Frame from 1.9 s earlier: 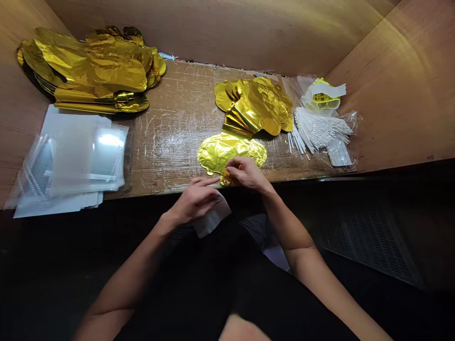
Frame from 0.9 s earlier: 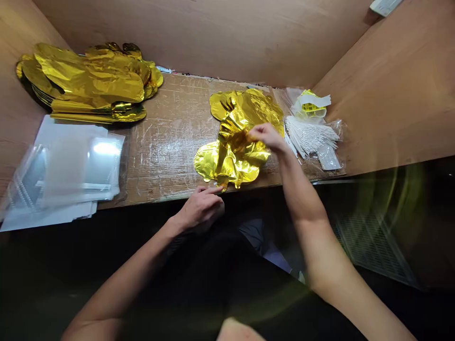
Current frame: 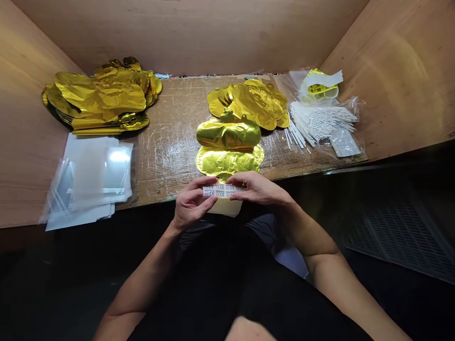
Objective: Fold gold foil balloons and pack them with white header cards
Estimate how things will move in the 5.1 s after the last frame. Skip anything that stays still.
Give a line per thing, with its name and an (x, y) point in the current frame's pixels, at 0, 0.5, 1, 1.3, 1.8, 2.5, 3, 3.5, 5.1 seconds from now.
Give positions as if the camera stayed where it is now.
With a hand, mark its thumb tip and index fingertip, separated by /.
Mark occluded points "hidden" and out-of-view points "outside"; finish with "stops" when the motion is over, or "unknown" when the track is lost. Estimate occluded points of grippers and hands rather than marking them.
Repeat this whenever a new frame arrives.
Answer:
white sticker label sheet: (224, 200) (224, 206) (225, 202) (225, 207) (217, 220) (214, 225) (219, 204) (220, 207) (226, 211)
gold foil balloon: (230, 161) (230, 161) (230, 161) (230, 161) (228, 160) (224, 159) (240, 107) (240, 107) hidden
left hand: (216, 196)/(214, 200) (208, 193)/(204, 199) (217, 188)/(214, 194) (215, 185)/(209, 193) (224, 200)/(217, 206) (225, 201)/(220, 207) (209, 184)/(207, 188) (214, 187)/(212, 186) (223, 198)/(223, 201)
right hand: (229, 198)/(224, 188) (229, 199)/(240, 200) (227, 188)/(223, 189) (227, 189)/(219, 186) (226, 172)/(227, 177) (226, 169)/(233, 173) (238, 134)/(236, 136) (219, 184)/(217, 186) unknown

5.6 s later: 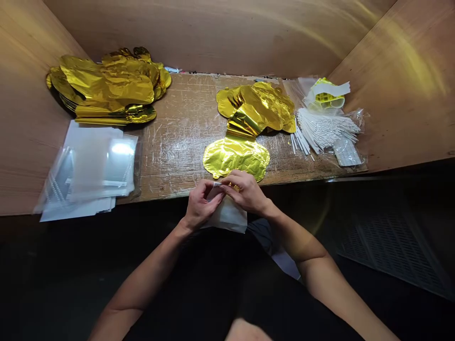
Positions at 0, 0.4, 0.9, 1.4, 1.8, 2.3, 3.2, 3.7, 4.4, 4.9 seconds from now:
white sticker label sheet: (227, 213) (228, 216) (231, 205) (232, 196) (223, 200) (227, 191) (222, 211) (233, 205) (226, 199) (227, 197)
gold foil balloon: (236, 158) (236, 158) (235, 157) (235, 156) (261, 103) (262, 110) (262, 110) (262, 110) hidden hidden
gold foil balloon: hidden hidden hidden hidden (237, 158) (237, 158) (235, 158) (234, 157) (260, 118) (260, 118)
left hand: (223, 193)/(217, 188) (223, 193)/(219, 187) (226, 197)/(232, 198) (227, 198)/(234, 200) (217, 186)/(211, 181) (221, 180)/(218, 180) (225, 191)/(227, 193) (225, 200)/(231, 201) (219, 184)/(219, 189) (225, 180)/(218, 191)
right hand: (220, 188)/(217, 189) (224, 192)/(217, 191) (232, 171)/(238, 176) (232, 169)/(238, 174) (274, 110)/(270, 119) (232, 186)/(231, 185) (237, 171)/(237, 175) (232, 173)/(237, 173) (254, 149)/(252, 148) (234, 187)/(230, 189)

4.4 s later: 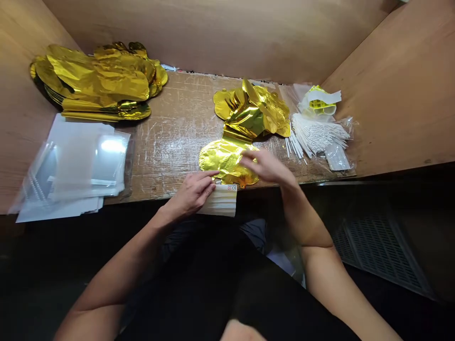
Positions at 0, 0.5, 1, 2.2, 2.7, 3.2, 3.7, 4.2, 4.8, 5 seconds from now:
white sticker label sheet: (220, 201) (221, 199) (215, 207) (215, 216) (220, 212) (220, 209) (229, 204) (235, 207) (223, 204) (228, 213)
gold foil balloon: (229, 160) (229, 160) (229, 160) (231, 159) (231, 158) (255, 112) stops
left hand: (213, 185)/(214, 191) (220, 182)/(212, 193) (217, 184)/(208, 194) (218, 195)/(220, 196) (220, 202)/(225, 203) (221, 199)/(223, 201) (225, 201)/(220, 203) (218, 202)/(217, 197) (226, 204)/(223, 211) (223, 204)/(220, 211)
right hand: (249, 152)/(248, 151) (228, 189)/(225, 190) (226, 194)/(221, 194) (231, 176)/(231, 179) (229, 177)/(233, 177) unknown

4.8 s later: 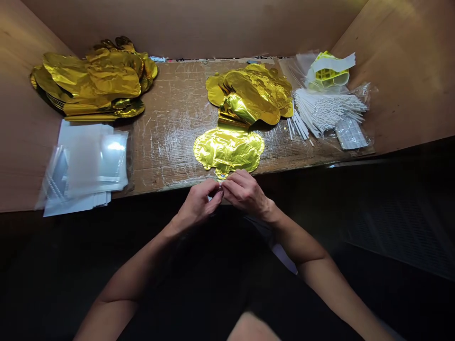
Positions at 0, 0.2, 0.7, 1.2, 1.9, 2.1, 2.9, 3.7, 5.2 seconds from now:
white sticker label sheet: (219, 192) (224, 201) (208, 200) (207, 205) (220, 216) (223, 215) (215, 221) (218, 195) (218, 198)
gold foil balloon: (229, 151) (229, 151) (229, 151) (229, 151) (229, 151) (229, 151) (227, 147) (252, 93) (245, 93)
left hand: (221, 192)/(219, 199) (218, 192)/(216, 199) (207, 193)/(205, 201) (205, 195)/(200, 203) (211, 207)/(223, 189) (213, 207)/(224, 193) (214, 200)/(221, 174) (204, 186)/(199, 164) (215, 197)/(210, 202)
right hand: (223, 188)/(224, 194) (223, 182)/(224, 188) (209, 189)/(214, 194) (207, 191)/(208, 195) (226, 175)/(226, 181) (219, 187)/(217, 188) (225, 164)/(233, 169) (256, 104)/(257, 107) (219, 190)/(224, 196)

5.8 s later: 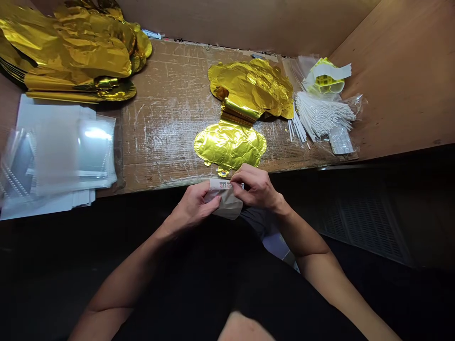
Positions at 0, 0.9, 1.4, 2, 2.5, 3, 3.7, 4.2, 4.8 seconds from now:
white sticker label sheet: (227, 198) (229, 208) (226, 201) (221, 195) (218, 189) (223, 195) (225, 197) (223, 199) (223, 214)
gold foil balloon: (230, 146) (230, 146) (228, 144) (229, 142) (255, 90) stops
left hand: (222, 197)/(226, 193) (223, 208)/(230, 181) (214, 202)/(223, 174) (212, 200)/(221, 172) (212, 187)/(198, 159) (227, 195)/(226, 185) (226, 196)/(227, 190) (224, 198)/(222, 200) (218, 209)/(231, 183)
right hand: (229, 187)/(229, 189) (229, 179)/(229, 179) (228, 160)/(233, 164) (231, 150)/(237, 157) (234, 162)/(230, 152) (229, 184)/(229, 182) (234, 177)/(232, 183) (228, 185)/(230, 192) (227, 186)/(224, 186)

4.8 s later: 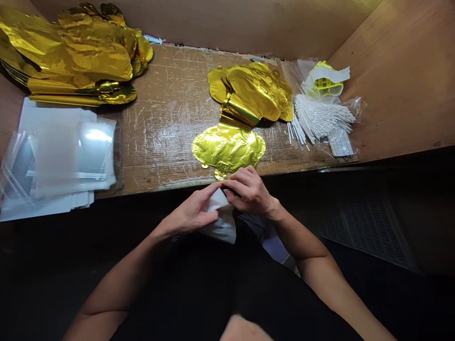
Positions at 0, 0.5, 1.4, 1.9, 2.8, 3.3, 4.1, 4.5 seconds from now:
white sticker label sheet: (221, 217) (215, 219) (214, 217) (214, 192) (219, 207) (218, 205) (209, 221) (206, 219)
gold foil balloon: (229, 149) (227, 147) (246, 125) (254, 95) stops
left hand: (216, 212)/(229, 185) (212, 206)/(222, 178) (210, 200)/(218, 175) unknown
right hand: (225, 188)/(223, 188) (224, 163)/(229, 170) (260, 107)/(265, 116) (224, 181)/(228, 167) (232, 188)/(235, 196) (243, 172)/(244, 178) (225, 162)/(228, 169) (222, 163)/(229, 165)

